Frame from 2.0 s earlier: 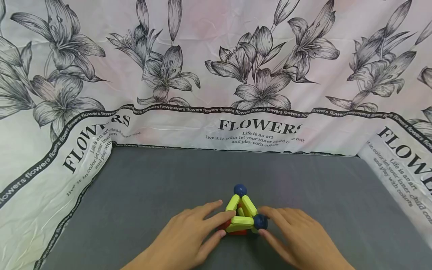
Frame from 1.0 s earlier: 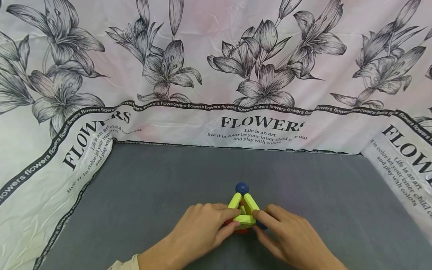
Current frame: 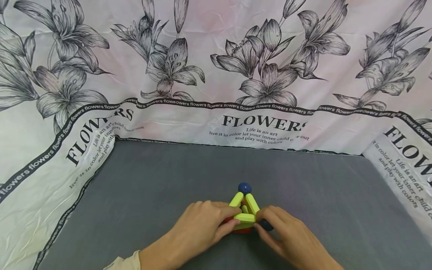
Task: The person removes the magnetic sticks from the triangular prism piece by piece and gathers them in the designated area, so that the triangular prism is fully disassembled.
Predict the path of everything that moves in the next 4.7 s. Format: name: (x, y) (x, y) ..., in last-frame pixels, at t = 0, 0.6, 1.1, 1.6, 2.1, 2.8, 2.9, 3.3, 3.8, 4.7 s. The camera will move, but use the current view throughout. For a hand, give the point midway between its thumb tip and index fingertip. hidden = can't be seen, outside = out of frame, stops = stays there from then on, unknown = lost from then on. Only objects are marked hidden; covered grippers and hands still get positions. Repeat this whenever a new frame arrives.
blue magnetic ball: (266, 224) (269, 225) (272, 226) (278, 223) (291, 202) (293, 169) (293, 165) (295, 158) stops
right hand: (257, 225) (260, 227) (263, 226) (268, 225) (283, 202) (292, 169) (292, 165) (294, 158) (294, 157) (263, 188)

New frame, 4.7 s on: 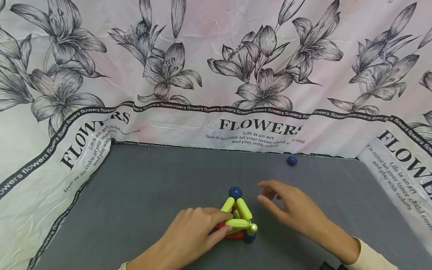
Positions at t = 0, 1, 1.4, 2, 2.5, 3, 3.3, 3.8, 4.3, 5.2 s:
short lime-green magnetic stick: (244, 208) (244, 207) (246, 206) (249, 204) (251, 200) (254, 198) (261, 192) (265, 174) (269, 159) (267, 157)
right hand: (260, 191) (243, 204) (245, 203) (247, 201) (248, 199) (250, 195) (257, 189) (264, 173) (270, 158) (267, 157)

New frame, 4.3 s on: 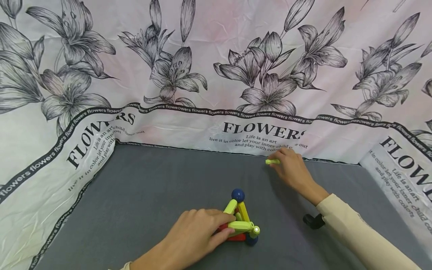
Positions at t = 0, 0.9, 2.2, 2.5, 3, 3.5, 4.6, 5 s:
short lime-green magnetic stick: (255, 232) (255, 232) (255, 232) (255, 231) (255, 232) (257, 234) (262, 236) (264, 236)
right hand: (273, 162) (270, 160) (258, 225) (255, 233) (252, 235) (254, 236) (257, 238) (259, 236)

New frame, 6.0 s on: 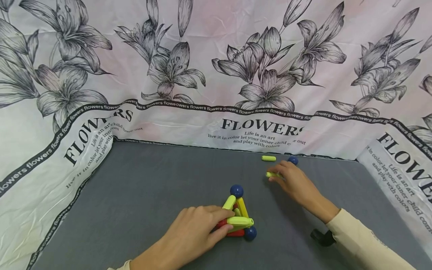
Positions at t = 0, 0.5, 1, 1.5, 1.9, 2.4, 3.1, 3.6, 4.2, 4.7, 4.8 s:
short lime-green magnetic stick: (273, 175) (269, 164) stops
short lime-green magnetic stick: (238, 221) (238, 221) (238, 221) (238, 221) (238, 221) (236, 222) (236, 223) (255, 202) (278, 174) (273, 172) (273, 172)
left hand: (236, 222) (236, 222) (236, 222) (236, 223) (230, 219) (224, 224) stops
right hand: (271, 176) (270, 164) (269, 164) (270, 164) (256, 185) (232, 224) (231, 222) (247, 203) (278, 175) (274, 171) (273, 171)

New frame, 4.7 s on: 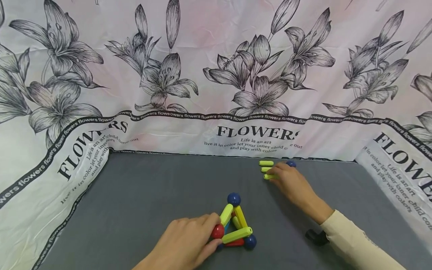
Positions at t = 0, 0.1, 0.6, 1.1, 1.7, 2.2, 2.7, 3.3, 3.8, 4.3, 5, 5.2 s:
long lime-green magnetic stick: (237, 235) (237, 235) (237, 235) (237, 235) (237, 235) (228, 237) (229, 242) (229, 246) (229, 246) (233, 248) (293, 201) (301, 193)
right hand: (272, 176) (270, 176) (270, 176) (271, 177) (253, 188) (232, 237) (226, 242) (227, 246) (228, 245) (231, 248) (285, 199) (295, 193)

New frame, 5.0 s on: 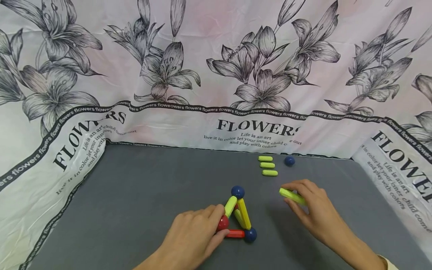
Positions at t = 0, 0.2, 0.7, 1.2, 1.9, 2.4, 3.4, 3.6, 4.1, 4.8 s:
long lime-green magnetic stick: (293, 197) (301, 189) (312, 171) (311, 164) (309, 162) (309, 161) (313, 162) stops
left hand: (227, 228) (227, 226) (228, 212) (227, 209) (224, 205) (224, 205) (225, 204) stops
right hand: (285, 195) (294, 189) (309, 170) (309, 163) (307, 160) (307, 160) (248, 200) (244, 201) (241, 204) (240, 204)

